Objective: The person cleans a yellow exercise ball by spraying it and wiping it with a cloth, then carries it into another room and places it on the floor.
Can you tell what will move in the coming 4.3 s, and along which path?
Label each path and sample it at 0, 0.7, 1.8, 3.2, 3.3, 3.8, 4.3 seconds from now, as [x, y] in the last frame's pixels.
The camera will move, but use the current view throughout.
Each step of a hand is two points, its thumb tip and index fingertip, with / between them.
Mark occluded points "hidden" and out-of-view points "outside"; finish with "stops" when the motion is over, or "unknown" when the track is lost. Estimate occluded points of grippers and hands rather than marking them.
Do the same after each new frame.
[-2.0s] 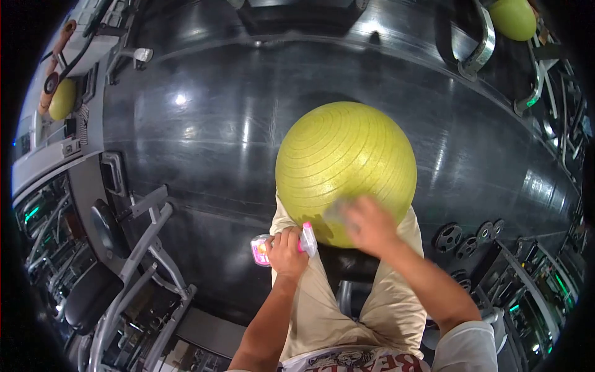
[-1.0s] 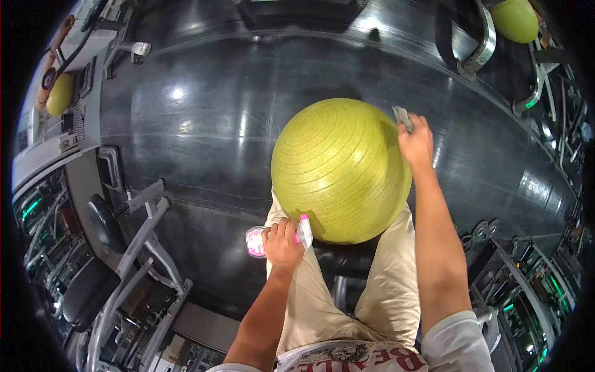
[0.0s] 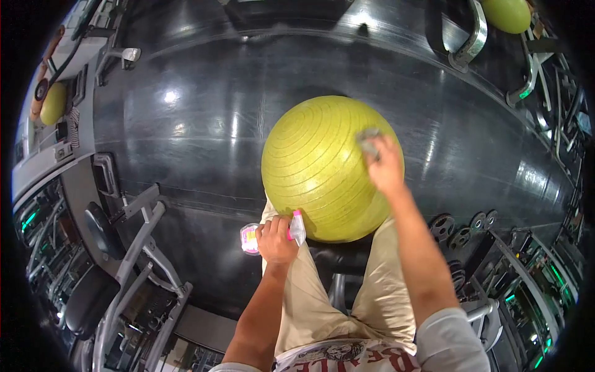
clear spray bottle with pink nozzle: [271, 235] [271, 237] [275, 235] [276, 235] [275, 236] [249, 237] [213, 247]
grey cleaning cloth: [369, 142] [417, 129] [404, 147] [386, 200] [372, 213] [370, 94] [274, 202]
left hand: [290, 228]/[290, 219] [289, 229]/[290, 220] [292, 227]/[293, 218] [292, 229]/[294, 217] [293, 229]/[292, 219] [262, 230]/[258, 231] [231, 239]/[228, 237]
right hand: [369, 153]/[365, 139] [417, 135]/[417, 126] [402, 149]/[405, 144] [380, 211]/[385, 199] [369, 224]/[373, 210] [369, 95]/[373, 87] [274, 220]/[270, 212]

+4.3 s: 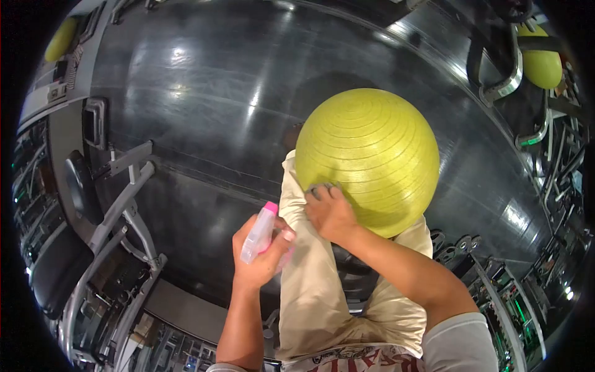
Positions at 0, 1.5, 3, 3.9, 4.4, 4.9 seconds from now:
yellow exercise ball: [367, 162] [367, 162] [394, 139] [369, 170] stops
clear spray bottle with pink nozzle: [263, 239] [238, 242] [309, 165] [333, 181] [356, 241] [323, 283]
grey cleaning cloth: [319, 190] [334, 211] [476, 134] [445, 170] [454, 179] [458, 189]
left hand: [294, 231]/[285, 227] [255, 227]/[256, 229] [332, 143]/[318, 138] [360, 173]/[338, 167] [379, 237]/[369, 241] [345, 271]/[339, 278]
right hand: [316, 210]/[311, 200] [349, 223]/[333, 209] [481, 133]/[481, 128] [451, 167]/[450, 166] [466, 174]/[463, 170] [471, 184]/[467, 178]

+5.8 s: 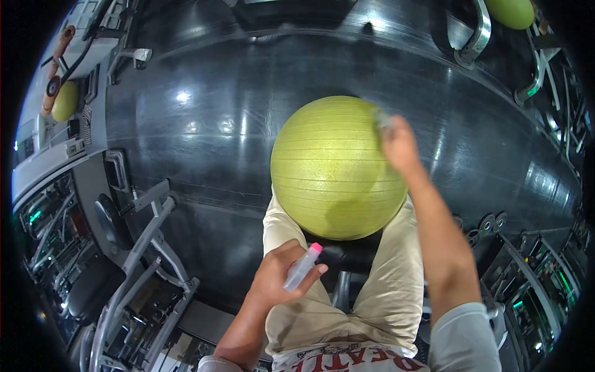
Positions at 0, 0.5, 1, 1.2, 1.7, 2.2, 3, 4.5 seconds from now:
clear spray bottle with pink nozzle: [300, 271] [264, 269] [250, 256] [233, 261] [201, 258] [201, 256] [211, 259] [251, 259]
grey cleaning cloth: [383, 122] [328, 225] [315, 199] [330, 246] [291, 129] [271, 212] [314, 251] [337, 133]
left hand: [324, 268]/[308, 267] [292, 268]/[282, 269] [276, 253]/[270, 256] [256, 257]/[250, 259] [217, 254]/[215, 256] [217, 254]/[212, 255] [231, 257]/[224, 256] [279, 255]/[272, 257]
right hand: [385, 131]/[386, 118] [346, 230]/[335, 219] [321, 214]/[311, 207] [333, 258]/[328, 254] [297, 139]/[289, 130] [281, 213]/[273, 200] [323, 258]/[320, 250] [331, 155]/[337, 144]

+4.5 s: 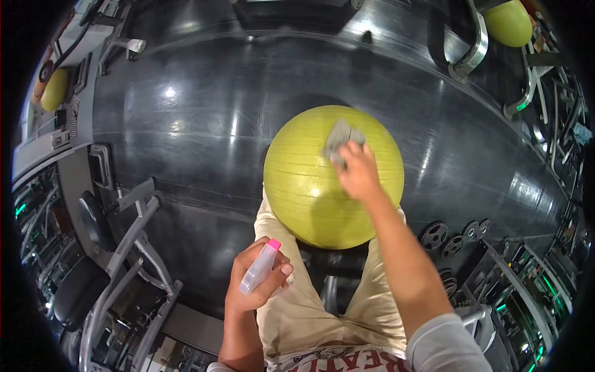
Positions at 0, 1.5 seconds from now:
clear spray bottle with pink nozzle: [260, 270] [276, 284]
grey cleaning cloth: [341, 141] [329, 252]
left hand: [290, 265]/[283, 267] [300, 281]/[293, 274]
right hand: [334, 163]/[340, 152] [330, 243]/[331, 242]

